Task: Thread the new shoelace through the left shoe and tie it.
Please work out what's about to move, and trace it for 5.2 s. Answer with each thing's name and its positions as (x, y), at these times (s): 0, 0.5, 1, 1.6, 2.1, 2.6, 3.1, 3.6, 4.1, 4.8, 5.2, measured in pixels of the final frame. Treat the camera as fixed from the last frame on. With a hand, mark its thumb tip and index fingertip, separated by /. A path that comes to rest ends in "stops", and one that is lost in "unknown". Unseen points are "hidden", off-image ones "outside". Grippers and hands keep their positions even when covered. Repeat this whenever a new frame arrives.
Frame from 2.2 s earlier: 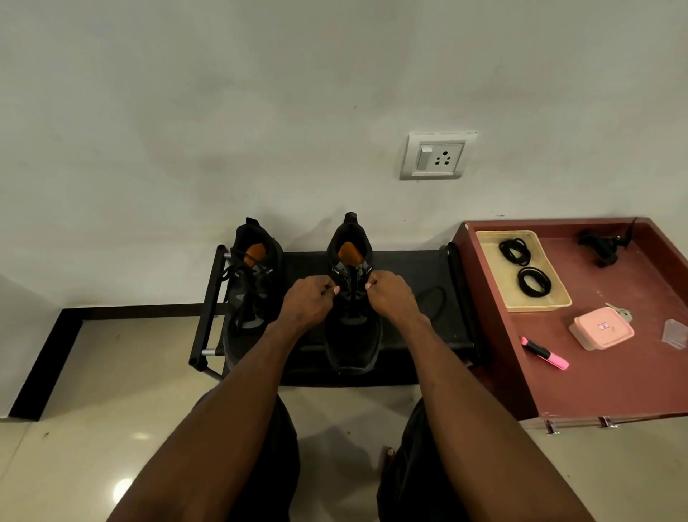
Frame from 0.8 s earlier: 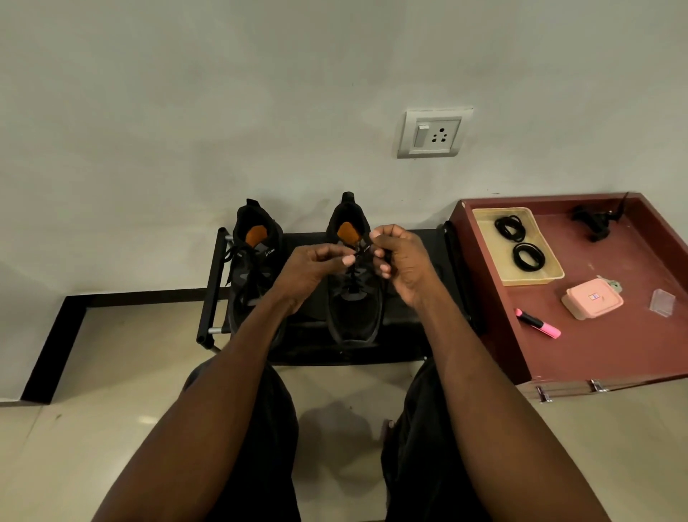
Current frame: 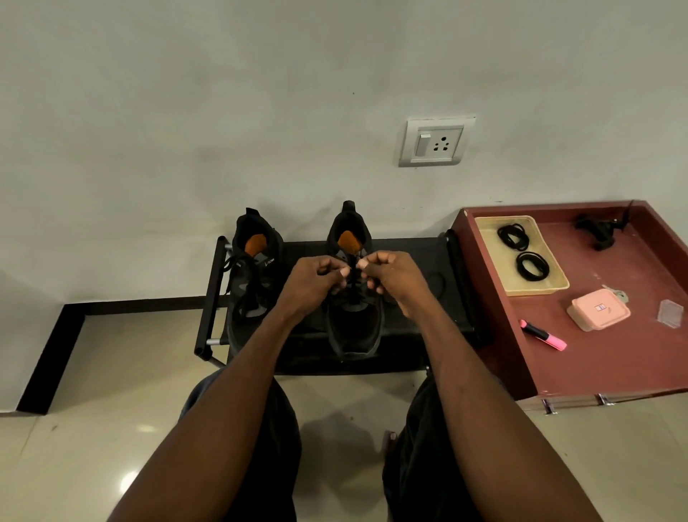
black shoelace: (354, 271) (356, 275) (353, 268) (357, 270) (359, 272) (361, 273) (361, 271) (358, 270) (376, 246) (368, 269) (371, 275)
left hand: (343, 270)/(347, 271) (354, 279)/(357, 273) (346, 266)/(349, 261) (349, 268)/(351, 268) (349, 270)/(349, 268) (361, 268)/(338, 260) (358, 280)/(360, 259) (353, 283)/(355, 260) (361, 308)/(337, 245) (364, 306)/(338, 245) (367, 308)/(338, 244)
right hand: (363, 264)/(360, 269) (357, 270)/(360, 278) (381, 282)/(358, 257) (383, 277)/(376, 254) (378, 287)/(369, 257) (374, 287)/(363, 265) (370, 284)/(359, 263) (361, 269)/(362, 273) (415, 214)/(424, 208) (375, 277)/(373, 270) (375, 277)/(377, 276)

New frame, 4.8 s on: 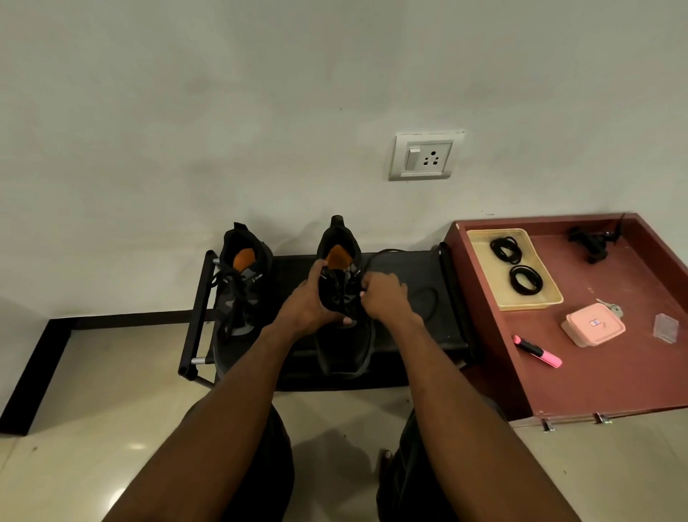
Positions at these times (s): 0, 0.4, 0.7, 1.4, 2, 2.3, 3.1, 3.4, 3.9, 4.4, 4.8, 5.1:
black shoelace: (359, 284) (362, 290) (368, 288) (364, 248) (357, 296) (355, 296) (348, 300) (334, 301) (333, 296) (335, 290) stops
left hand: (354, 324)/(328, 261) (357, 325)/(327, 259) (355, 324)/(327, 259) (350, 322)/(321, 261) (344, 316)/(323, 263) (342, 311)/(317, 261) (290, 299)/(301, 300) (327, 297)/(327, 301) (328, 290)/(327, 296) (323, 283)/(327, 292) (321, 288)/(327, 285) (326, 289)/(332, 286)
right hand: (365, 293)/(364, 286) (366, 293)/(368, 291) (381, 278)/(384, 285) (387, 198)/(394, 187) (366, 300)/(371, 301) (368, 299)/(366, 304) (412, 279)/(415, 283) (332, 300)/(329, 291) (335, 299)/(333, 295) (342, 287)/(337, 287) (347, 282)/(349, 296) (345, 282)/(343, 289)

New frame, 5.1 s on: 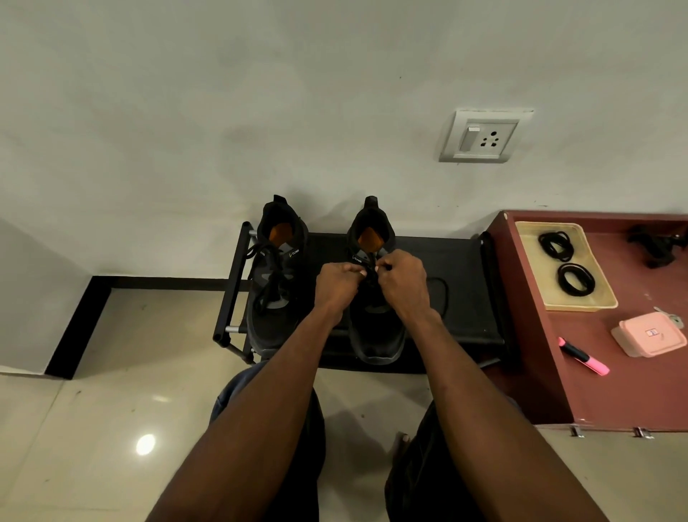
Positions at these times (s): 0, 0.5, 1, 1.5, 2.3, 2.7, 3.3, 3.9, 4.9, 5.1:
left hand: (362, 271)/(370, 268) (363, 271)/(362, 264) (363, 271)/(362, 264) (361, 274)/(363, 263) (363, 280)/(361, 261) (358, 278)/(359, 260) (356, 278)/(360, 260) (360, 280)/(367, 265) (362, 265)/(367, 270) (351, 261)/(353, 258)
right hand: (382, 265)/(379, 272) (381, 267)/(376, 265) (377, 266)/(373, 268) (376, 268)/(372, 272) (378, 269)/(374, 269) (385, 269)/(379, 271) (380, 271)/(379, 278) (376, 267)/(371, 269) (398, 260)/(378, 256) (403, 266)/(379, 257)

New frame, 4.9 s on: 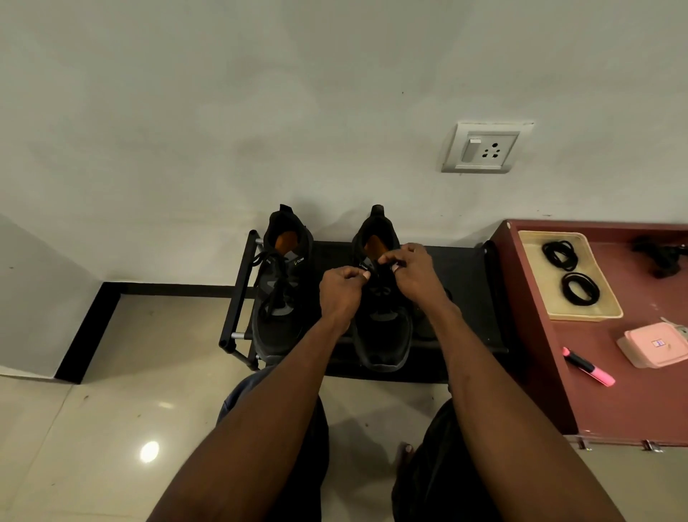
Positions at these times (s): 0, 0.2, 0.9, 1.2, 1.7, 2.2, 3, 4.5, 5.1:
black sneaker with orange insole: (381, 292) (380, 292) (381, 292) (381, 292) (380, 293) (355, 291) (363, 292) stops
black shoelace: (375, 279) (374, 277) (372, 275) (375, 283) (361, 257) (348, 251) (357, 285) (361, 269) (367, 281)
left hand: (366, 274)/(371, 279) (355, 269)/(357, 267) (324, 206)/(308, 187) (377, 291)/(365, 283) (336, 205)/(340, 197) (328, 185)/(329, 170) (342, 284)/(340, 283) (339, 256)/(349, 258) (333, 272)/(342, 270)
right hand: (402, 269)/(383, 265) (407, 274)/(383, 266) (413, 284)/(388, 265) (410, 283)/(386, 265) (363, 288)/(387, 241) (350, 310)/(371, 249) (381, 281)/(377, 289) (370, 265)/(353, 249) (442, 275)/(455, 272)

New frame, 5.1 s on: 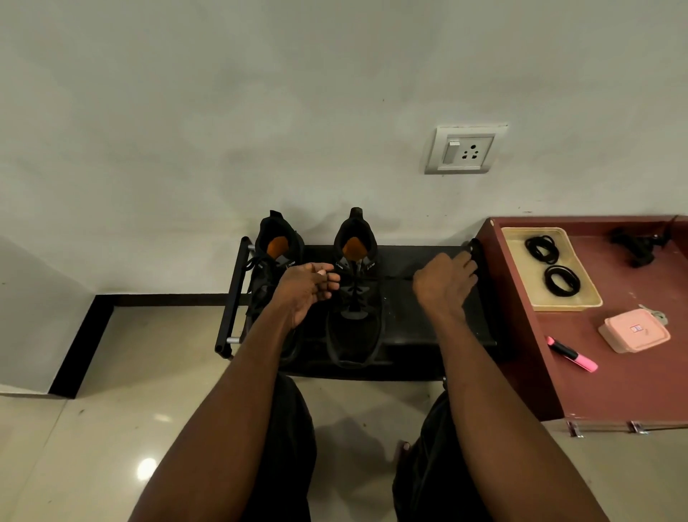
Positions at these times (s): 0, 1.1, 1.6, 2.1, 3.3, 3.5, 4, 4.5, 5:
black shoelace: (356, 281) (346, 275) (344, 275) (344, 274) (342, 272) (340, 266) (327, 198) (346, 277) (338, 264)
left hand: (323, 274)/(331, 271) (330, 265)/(335, 264) (335, 272)/(336, 264) (335, 274)/(335, 264) (332, 263)/(337, 268) (321, 259)/(326, 257) (279, 123)/(285, 112) (347, 274)/(337, 262) (316, 229)/(310, 218)
right hand: (428, 272)/(440, 269) (365, 260)/(357, 264) (356, 264)/(350, 267) (355, 267)/(349, 268) (343, 273)/(351, 257) (345, 298)/(357, 256) stops

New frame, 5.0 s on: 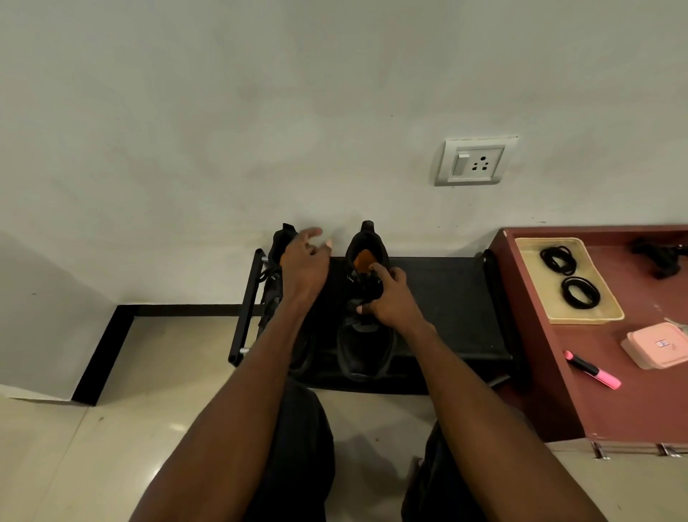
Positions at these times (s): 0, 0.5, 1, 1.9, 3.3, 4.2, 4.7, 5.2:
black shoelace: (349, 276) (353, 254) (343, 273) (373, 286) (368, 275) (373, 280) stops
left hand: (327, 241)/(322, 231) (337, 189)/(339, 170) (283, 212)/(265, 194) (366, 284)/(366, 245) (364, 264)/(366, 260) (365, 269)/(369, 273) (378, 276)/(375, 272) (372, 276)/(375, 276)
right hand: (356, 311)/(369, 268) (360, 311)/(372, 268) (360, 311)/(372, 267) (385, 267)/(384, 262) (368, 257)/(369, 266) (387, 290)/(379, 262) (383, 291)/(384, 259) (383, 293)/(382, 265)

